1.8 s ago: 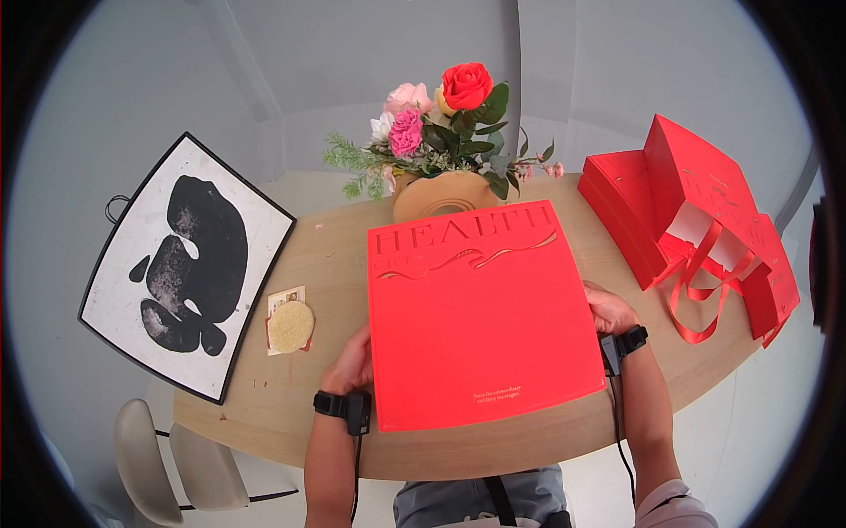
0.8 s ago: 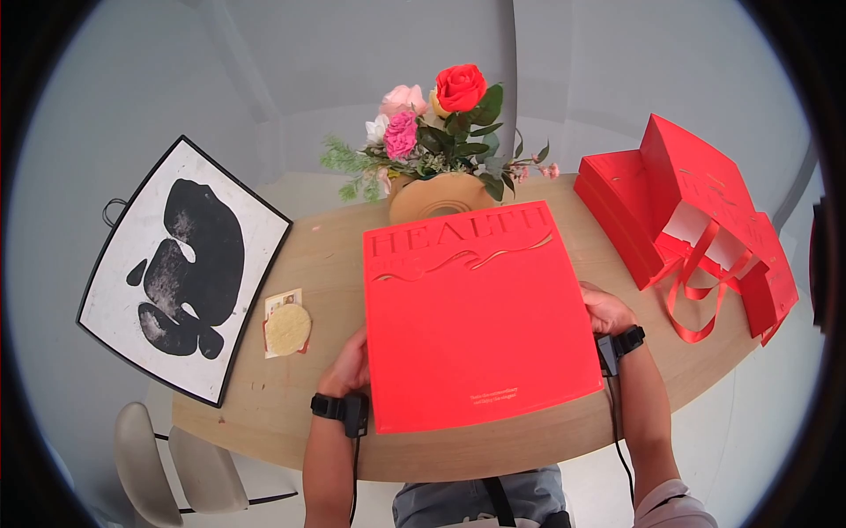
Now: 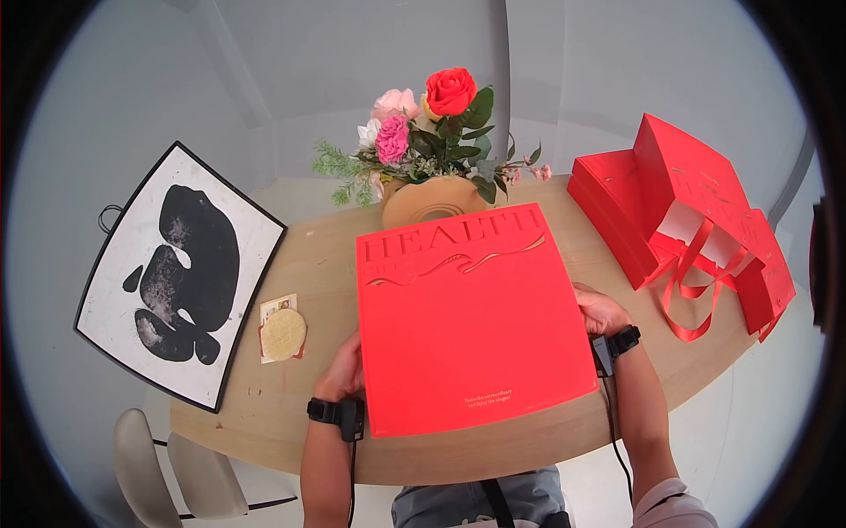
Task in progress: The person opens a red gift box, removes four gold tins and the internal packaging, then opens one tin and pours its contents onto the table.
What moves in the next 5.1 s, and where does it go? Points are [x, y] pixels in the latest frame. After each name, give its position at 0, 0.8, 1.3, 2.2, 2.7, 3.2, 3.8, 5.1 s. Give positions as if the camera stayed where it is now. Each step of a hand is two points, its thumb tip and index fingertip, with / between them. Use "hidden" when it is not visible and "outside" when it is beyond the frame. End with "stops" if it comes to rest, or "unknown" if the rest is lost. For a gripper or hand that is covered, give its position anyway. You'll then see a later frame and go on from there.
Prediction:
left hand: [363, 321]/[391, 323] [366, 325]/[388, 325] [365, 324]/[388, 323] [367, 326]/[389, 324] [364, 322]/[389, 323] [363, 322]/[387, 321] [363, 325]/[388, 326] [375, 344]/[382, 332]
right hand: [562, 284]/[541, 292] [562, 285]/[542, 291] [562, 286]/[541, 292] [562, 285]/[541, 290] [561, 285]/[541, 291] [562, 285]/[541, 292] [563, 290]/[543, 294] [557, 311]/[548, 276]

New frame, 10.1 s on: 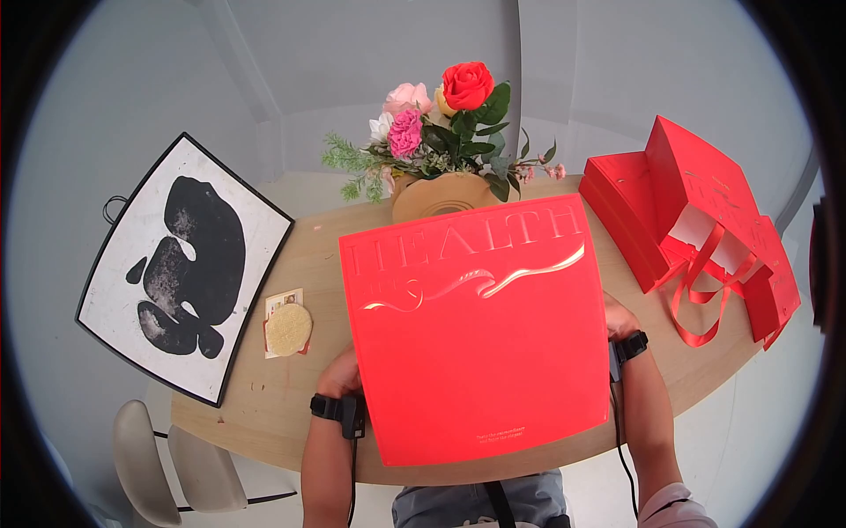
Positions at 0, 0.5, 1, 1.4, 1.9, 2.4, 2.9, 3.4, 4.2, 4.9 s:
red gift box lid: [480, 333] [480, 331] [478, 333] [484, 333] [480, 332] [479, 330] [478, 329] [478, 333] [481, 355] [485, 333]
left hand: [381, 339]/[387, 329] [380, 337]/[386, 329] [381, 341]/[387, 331] [382, 338]/[390, 325] [385, 341]/[389, 332] [382, 339]/[386, 329] [382, 338]/[387, 331] [378, 350]/[382, 339] [375, 374]/[377, 350] [387, 330]/[383, 301]

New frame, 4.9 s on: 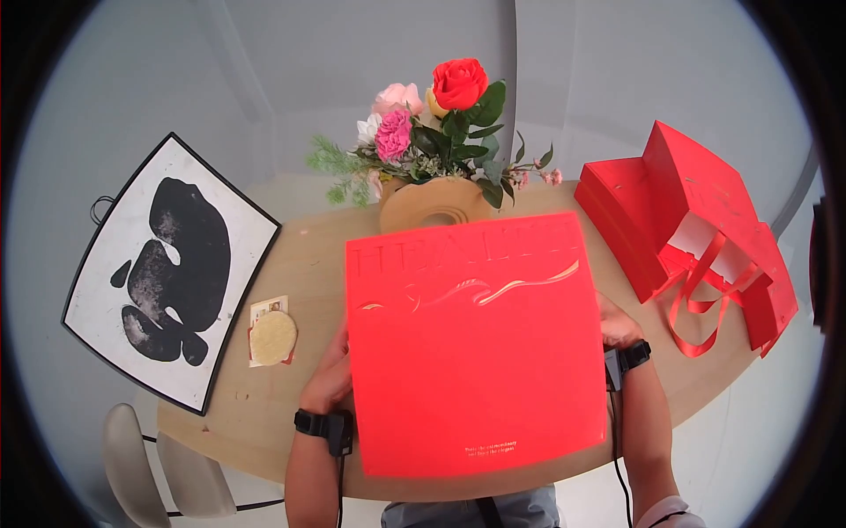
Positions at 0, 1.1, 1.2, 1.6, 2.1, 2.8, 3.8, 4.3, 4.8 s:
red gift box lid: [476, 346] [474, 344] [475, 346] [477, 350] [482, 350] [487, 361] [479, 366] [481, 360] [501, 372]
left hand: [373, 342]/[369, 311] [348, 330]/[381, 326] [352, 332]/[383, 325] [359, 335]/[384, 324] [360, 339]/[378, 324] [361, 346]/[373, 326] [379, 326]/[384, 332] [371, 314]/[384, 319] [387, 304]/[400, 285]
right hand: [572, 328]/[556, 293] [575, 294]/[539, 299] [575, 294]/[538, 300] [569, 298]/[539, 309] [568, 302]/[547, 310] [591, 303]/[573, 307] [580, 314]/[574, 334] [583, 300]/[584, 324] [591, 288]/[587, 302]

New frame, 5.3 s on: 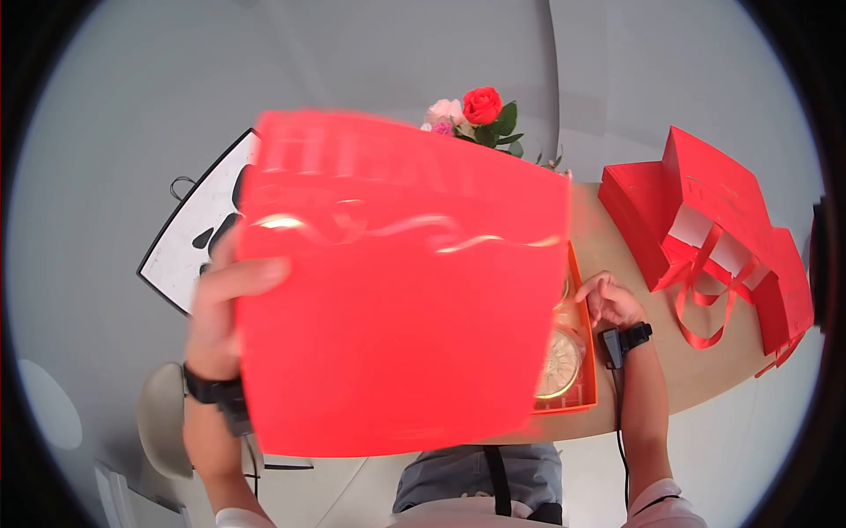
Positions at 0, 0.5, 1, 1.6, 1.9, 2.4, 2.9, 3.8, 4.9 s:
red gift box lid: [399, 290] [275, 348] [315, 335] [332, 341] [339, 342] [343, 341] stops
gold tin in plastic wrap: hidden [459, 288] [459, 288] [459, 288] [459, 288] [459, 288] [459, 288] [463, 289] [445, 217]
left hand: [271, 267]/[278, 209] [199, 336]/[207, 309] [250, 308]/[263, 298] [286, 318]/[293, 315] [295, 322]/[297, 318] [292, 313]/[287, 309] [442, 307]/[464, 252] [448, 320]/[480, 259] [441, 264]/[445, 167]
right hand: [605, 278]/[579, 298] [601, 268]/[586, 290] [599, 266]/[588, 285] [596, 266]/[588, 285] [595, 266]/[586, 284] [595, 266]/[585, 282] [594, 268]/[584, 283] [594, 267]/[585, 283] [516, 313]/[498, 273]

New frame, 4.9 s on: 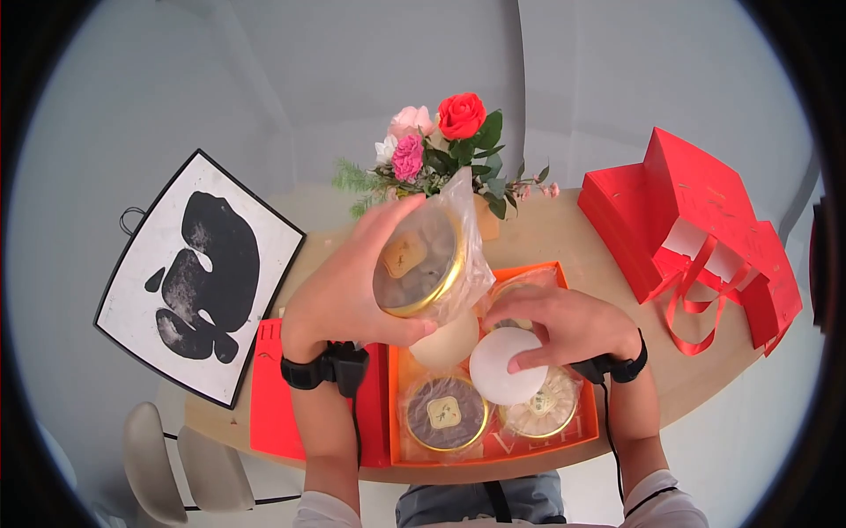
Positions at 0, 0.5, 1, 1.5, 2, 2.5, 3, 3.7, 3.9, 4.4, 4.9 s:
gold tin in plastic wrap: [424, 259] [426, 258] [403, 251] [402, 257] [423, 266] [501, 265] [515, 240] [493, 244] [498, 245] [491, 238] [461, 247]
white foam disc: [508, 366] [512, 375] [431, 336] [439, 333] stops
left hand: [425, 323]/[422, 199] [425, 323]/[418, 193] [402, 323]/[389, 188] [397, 330]/[389, 192] [420, 340]/[413, 197] [453, 323]/[460, 217] [421, 244]/[416, 198] [364, 195]/[394, 196] [378, 194]/[400, 189] [411, 226]/[428, 207] [412, 208]/[444, 195]
right hand: [512, 362]/[489, 317] [520, 368]/[490, 323] [456, 302]/[454, 267] [455, 305]/[442, 287] [505, 245]/[471, 232] [537, 246]/[512, 210] [552, 249]/[538, 200] [554, 258]/[513, 225] [547, 266]/[521, 219] [538, 282]/[553, 198] [562, 254]/[566, 230]

